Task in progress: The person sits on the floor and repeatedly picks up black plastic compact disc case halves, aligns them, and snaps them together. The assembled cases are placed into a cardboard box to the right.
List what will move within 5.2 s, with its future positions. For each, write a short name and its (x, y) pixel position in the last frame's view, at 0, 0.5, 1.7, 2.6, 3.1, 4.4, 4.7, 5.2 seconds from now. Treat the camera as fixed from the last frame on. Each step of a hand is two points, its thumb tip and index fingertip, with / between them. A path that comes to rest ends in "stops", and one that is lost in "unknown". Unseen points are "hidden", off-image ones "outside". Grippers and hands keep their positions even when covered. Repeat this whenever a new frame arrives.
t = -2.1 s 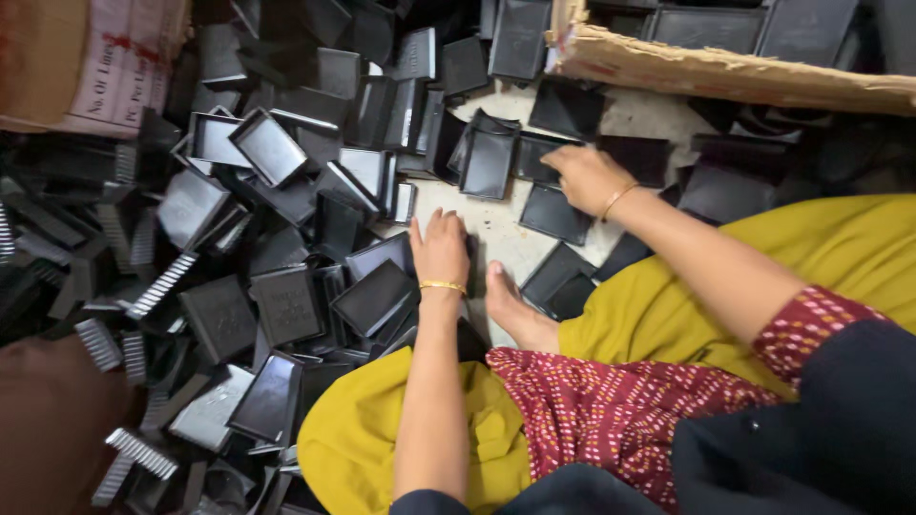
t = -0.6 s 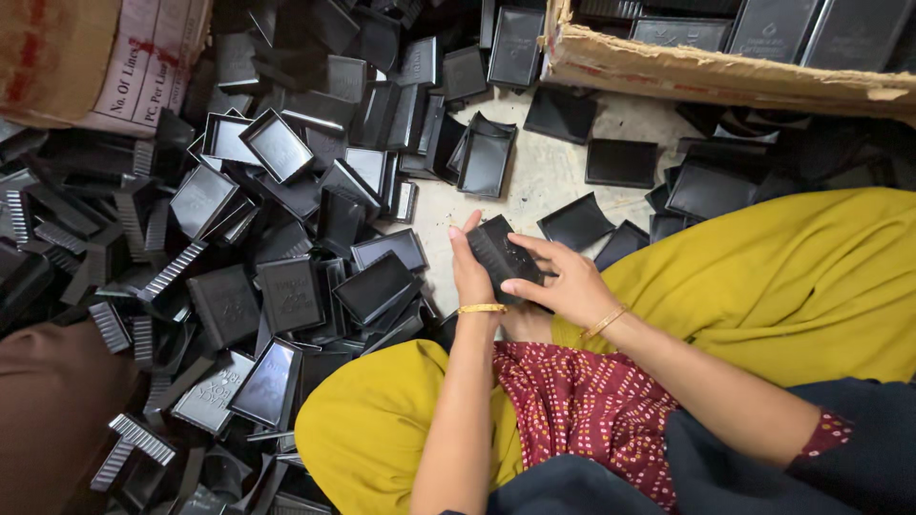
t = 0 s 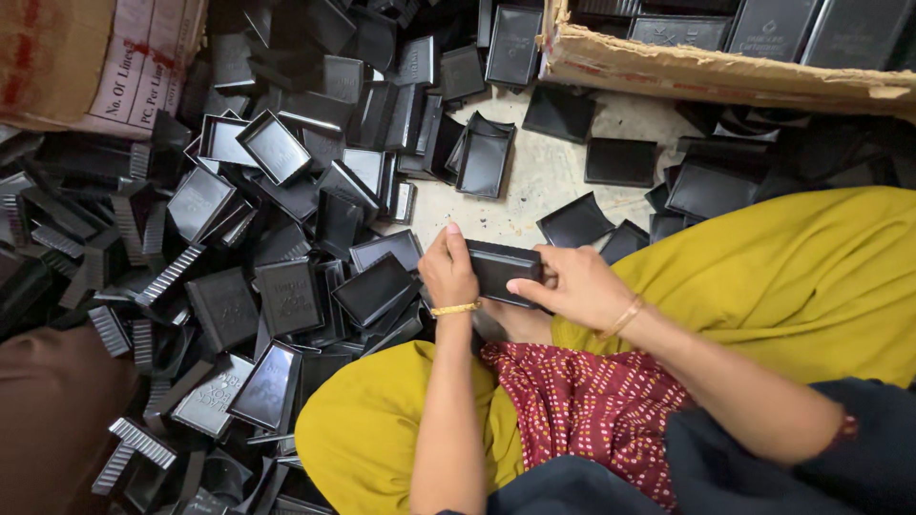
black plastic case half: (620, 162) hidden (493, 246) hidden hidden hidden hidden hidden
black plastic case half: hidden (360, 163) (470, 240) hidden hidden hidden hidden hidden
black plastic case half: hidden hidden (417, 170) (429, 178) (408, 200) (444, 155) (461, 149) (445, 162)
black plastic case half: hidden hidden (468, 118) (468, 118) (461, 100) (475, 147) (478, 137) (452, 144)
left hand: (455, 224)/(461, 243) (371, 165)/(323, 159) (411, 211)/(455, 189) (443, 209)/(441, 207) (382, 189)/(384, 169) (384, 122)/(433, 104) (411, 103)/(452, 88) (370, 90)/(407, 122)
right hand: (517, 288)/(537, 273) (605, 184)/(593, 137) (504, 296)/(503, 233) (643, 37)/(633, 34) (455, 140)/(455, 78) (477, 159)/(485, 106) (472, 165)/(491, 106) (463, 197)/(482, 184)

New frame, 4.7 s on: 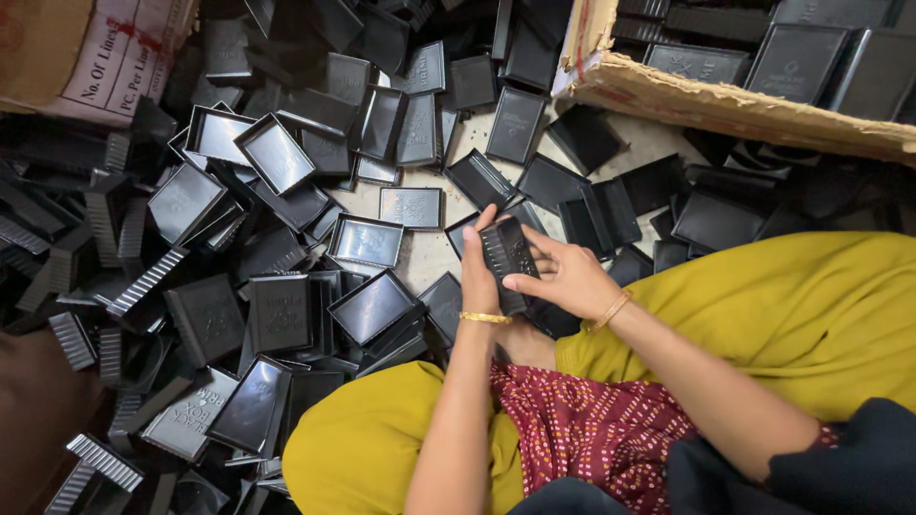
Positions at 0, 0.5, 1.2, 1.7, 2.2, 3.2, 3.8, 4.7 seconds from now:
black plastic case half: (501, 265) (494, 285) hidden hidden hidden hidden hidden hidden
black plastic case half: (515, 257) (500, 272) hidden hidden hidden hidden hidden hidden
black plastic case half: (411, 207) (411, 207) (452, 211) (514, 269) (519, 268) hidden hidden hidden
black plastic case half: (584, 226) (584, 226) (593, 219) (551, 259) (538, 263) (799, 21) hidden hidden
black plastic case half: (465, 233) (465, 233) (465, 233) (465, 233) (465, 233) (469, 230) (499, 265) (527, 273)
black plastic case half: (525, 217) (525, 217) (525, 217) (525, 217) (525, 217) (525, 217) (526, 258) (539, 269)
left hand: (464, 228)/(492, 208) (441, 231)/(460, 241) (452, 240)/(444, 185) (482, 237)/(513, 224) (486, 237)/(510, 220) (452, 216)/(432, 201) (480, 239)/(481, 220) (497, 229)/(526, 229)
right hand: (513, 284)/(523, 229) (510, 316)/(518, 296) (585, 221)/(610, 196) (538, 288)/(553, 234) (530, 305)/(540, 250) (577, 178)/(571, 183) (523, 278)/(542, 244) (532, 270)/(533, 265)

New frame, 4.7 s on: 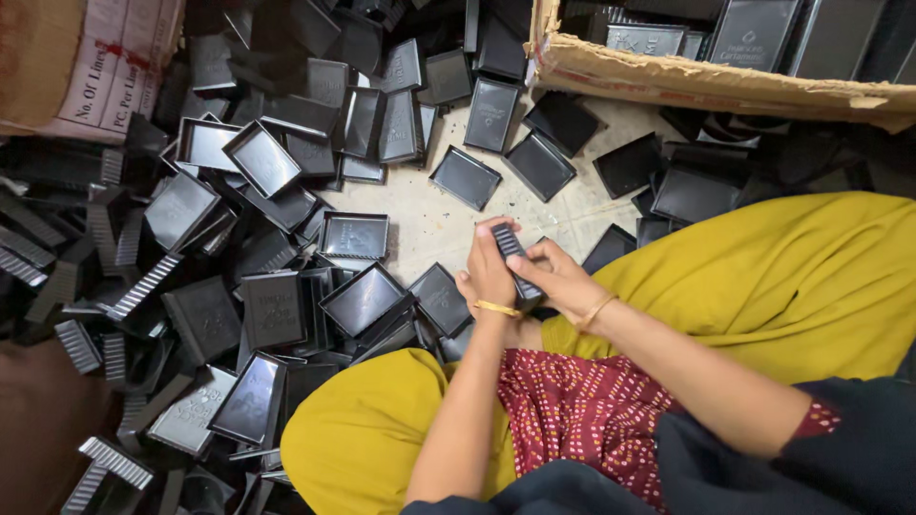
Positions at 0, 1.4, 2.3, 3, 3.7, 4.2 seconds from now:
black plastic case half: (353, 235) (476, 250) (492, 277) hidden hidden hidden
black plastic case half: hidden (534, 223) (498, 265) hidden hidden hidden
left hand: (480, 224)/(508, 223) (426, 216)/(460, 194) (434, 221)/(460, 237) (611, 254)/(639, 223) (569, 202)/(603, 181) (459, 170)/(459, 142)
right hand: (515, 260)/(517, 256) (534, 245)/(549, 219) (505, 300)/(515, 267) (866, 156)/outside (742, 246)/(816, 151) (651, 164)/(609, 114)

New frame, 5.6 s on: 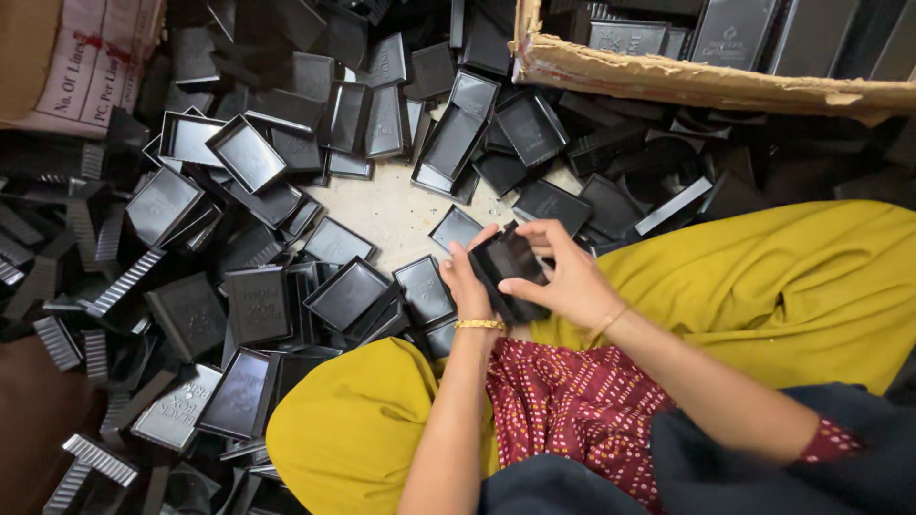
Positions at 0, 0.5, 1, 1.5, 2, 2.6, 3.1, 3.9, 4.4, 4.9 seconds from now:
black plastic case half: (517, 267) (495, 281) hidden hidden hidden hidden hidden hidden hidden hidden
black plastic case half: hidden hidden (496, 176) (477, 238) (434, 279) (475, 259) (479, 266) (493, 282) hidden hidden
black plastic case half: hidden hidden hidden hidden hidden (535, 206) (498, 256) (499, 268) hidden hidden
black plastic case half: hidden hidden hidden hidden hidden hidden (447, 231) (447, 231) (451, 238) (419, 236)
black plastic case half: hidden hidden hidden hidden hidden hidden (564, 219) (564, 219) (564, 219) (546, 200)
left hand: (449, 242)/(492, 230) (440, 251)/(459, 260) (541, 207)/(528, 179) (441, 238)/(435, 209) (384, 263)/(411, 240) (424, 233)/(458, 211) (446, 230)/(477, 214) (445, 227)/(450, 246) (428, 245)/(409, 239) (361, 238)/(400, 204)
right hand: (509, 290)/(526, 235) (513, 321)/(514, 296) (867, 2)/(801, 22) (635, 174)/(615, 156) (517, 250)/(510, 220) (539, 240)/(553, 204) (506, 290)/(509, 241) (508, 298)/(516, 266) (709, 61)/(672, 59) (544, 245)/(541, 174)

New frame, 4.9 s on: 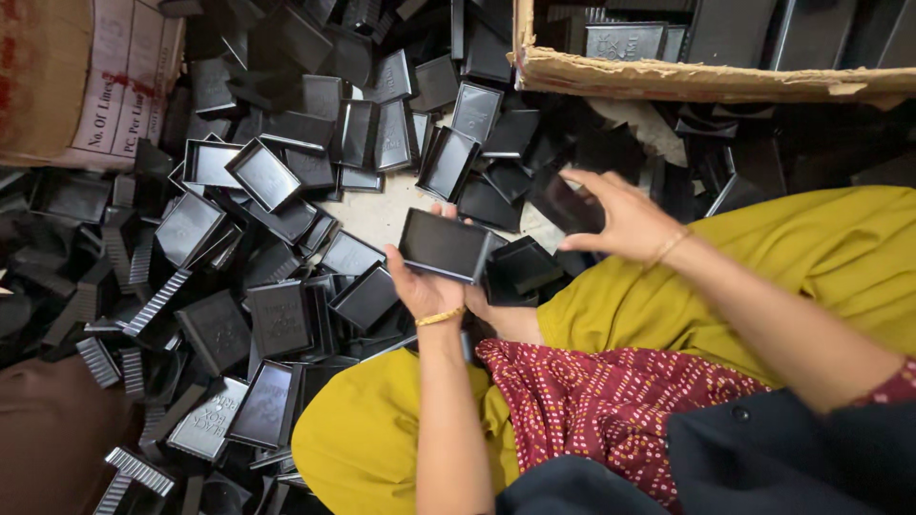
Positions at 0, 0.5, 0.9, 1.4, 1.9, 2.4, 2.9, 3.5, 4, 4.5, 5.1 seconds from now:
black plastic case half: (444, 245) (488, 268) (495, 296) hidden hidden hidden hidden hidden hidden hidden hidden
black plastic case half: (567, 202) (502, 264) (499, 284) hidden hidden hidden hidden hidden hidden hidden hidden
black plastic case half: (524, 265) (524, 265) (524, 265) (535, 264) (497, 275) (496, 270) (489, 290) hidden hidden hidden hidden
black plastic case half: hidden (604, 209) (604, 209) (597, 214) (517, 263) (511, 263) (494, 277) hidden hidden hidden hidden
black plastic case half: hidden hidden hidden hidden hidden hidden hidden hidden (402, 145) (532, 262) (510, 258)
left hand: (386, 249)/(422, 213) (442, 235)/(481, 220) (428, 240)/(466, 261) (531, 289)/(532, 267) (465, 233)/(486, 219) (461, 241)/(489, 218) (433, 248)/(461, 259) (404, 81)/(370, 36) (429, 202)/(430, 136) (509, 246)/(492, 199) (461, 230)/(493, 210)
right hand: (566, 247)/(560, 176) (509, 312)/(511, 256) (514, 325)/(528, 304) (583, 188)/(595, 182) (523, 274)/(524, 230) (516, 299)/(519, 253) (511, 311)/(523, 283) (588, 204)/(577, 171) (593, 215)/(579, 177) (606, 191)/(599, 170) (588, 203)/(582, 183)

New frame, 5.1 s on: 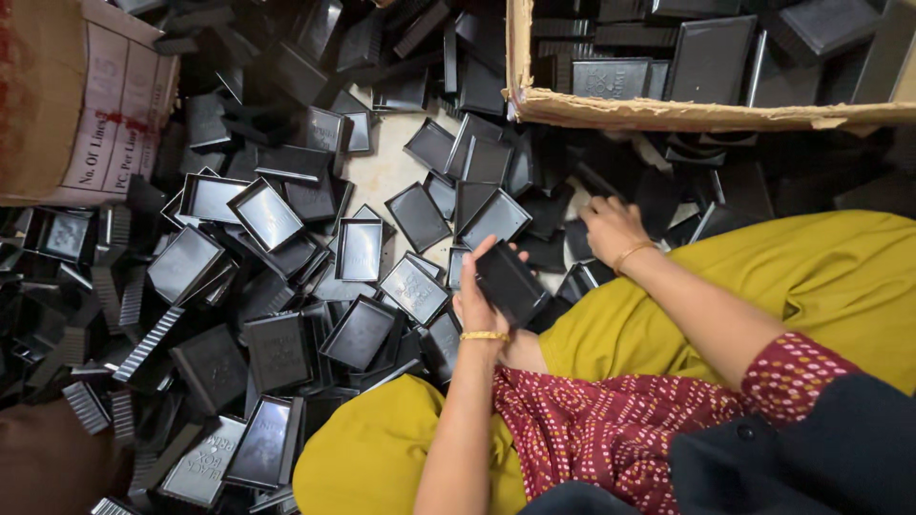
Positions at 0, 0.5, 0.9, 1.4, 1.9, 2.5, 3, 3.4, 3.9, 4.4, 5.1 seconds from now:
black plastic case half: (510, 282) (497, 284) (511, 287) (506, 303) hidden hidden hidden hidden hidden hidden hidden
black plastic case half: (584, 236) (532, 283) (526, 277) (512, 291) hidden hidden hidden hidden hidden hidden hidden
black plastic case half: (359, 249) (359, 249) (359, 249) (359, 249) (372, 245) (464, 271) (472, 283) (480, 293) hidden hidden hidden
black plastic case half: (495, 222) (495, 222) (495, 222) (495, 222) (495, 222) (491, 199) (483, 277) (484, 282) hidden hidden hidden
black plastic case half: hidden hidden hidden hidden hidden (362, 238) (362, 238) (362, 238) (377, 228) (477, 265) (491, 294)
black plastic case half: hidden hidden hidden hidden hidden hidden (481, 214) (481, 214) (481, 214) (517, 185) (495, 280)
left hand: (463, 257)/(492, 237) (457, 257)/(488, 241) (471, 257)/(500, 239) (453, 252)/(480, 264) (407, 239)/(402, 250) (415, 250)/(447, 228) (438, 247)/(469, 232) (418, 244)/(458, 261) (380, 240)/(390, 207) (423, 244)/(452, 228) (436, 244)/(458, 255)
right hand: (580, 229)/(573, 210) (531, 314)/(532, 260) (519, 298)/(529, 245) (522, 333)/(534, 308) (540, 169)/(529, 136) (501, 235)/(527, 216) (492, 309)/(492, 271) (493, 313)/(517, 294) (554, 237)/(495, 211) (523, 225)/(548, 231) (511, 321)/(526, 282)

